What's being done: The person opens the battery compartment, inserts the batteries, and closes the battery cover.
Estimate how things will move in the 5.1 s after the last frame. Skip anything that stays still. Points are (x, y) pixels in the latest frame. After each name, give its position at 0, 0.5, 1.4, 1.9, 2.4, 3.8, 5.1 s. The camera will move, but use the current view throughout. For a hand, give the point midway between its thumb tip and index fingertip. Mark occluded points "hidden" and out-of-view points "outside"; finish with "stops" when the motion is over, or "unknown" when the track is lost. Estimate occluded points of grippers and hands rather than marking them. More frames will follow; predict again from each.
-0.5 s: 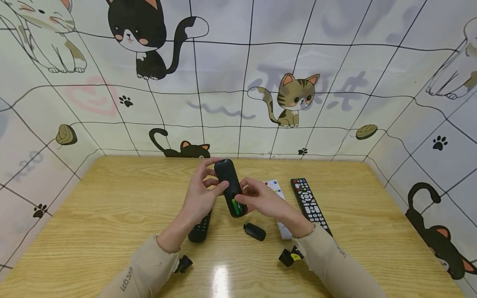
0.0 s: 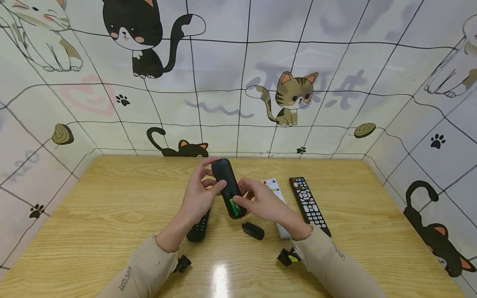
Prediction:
small black remote control: (229, 189) (227, 188) (222, 183) (221, 183) (220, 183) (222, 186) (224, 190)
black battery cover: (253, 231) (253, 231) (252, 231) (253, 232) (252, 236) (229, 205) (229, 209)
left hand: (225, 171) (224, 169) (219, 166) (218, 166) (217, 166) (221, 168) (221, 169)
right hand: (236, 197) (237, 198) (249, 226) (250, 230) (248, 232) (232, 203) (231, 202)

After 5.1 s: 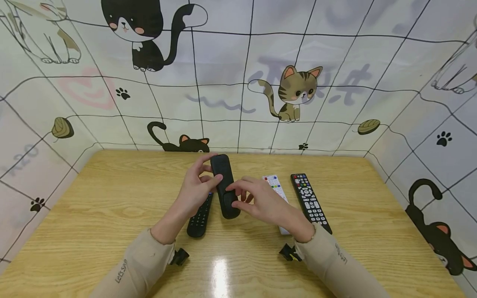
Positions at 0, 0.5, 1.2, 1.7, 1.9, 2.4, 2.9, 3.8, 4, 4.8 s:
small black remote control: (225, 186) (225, 185) (228, 183) (228, 183) (229, 181) (231, 177) (230, 181) (206, 181) (197, 184) (176, 206)
black battery cover: (230, 205) (231, 204) (234, 202) (234, 201) (235, 199) (237, 198) hidden hidden hidden hidden
left hand: (223, 165) (223, 165) (224, 164) (225, 164) (224, 163) (224, 160) (225, 159) (215, 161) (208, 164) (189, 188)
right hand: (232, 199) (234, 191) (237, 193) (237, 191) (238, 187) (239, 184) (235, 188) (252, 173) (253, 173) (252, 178)

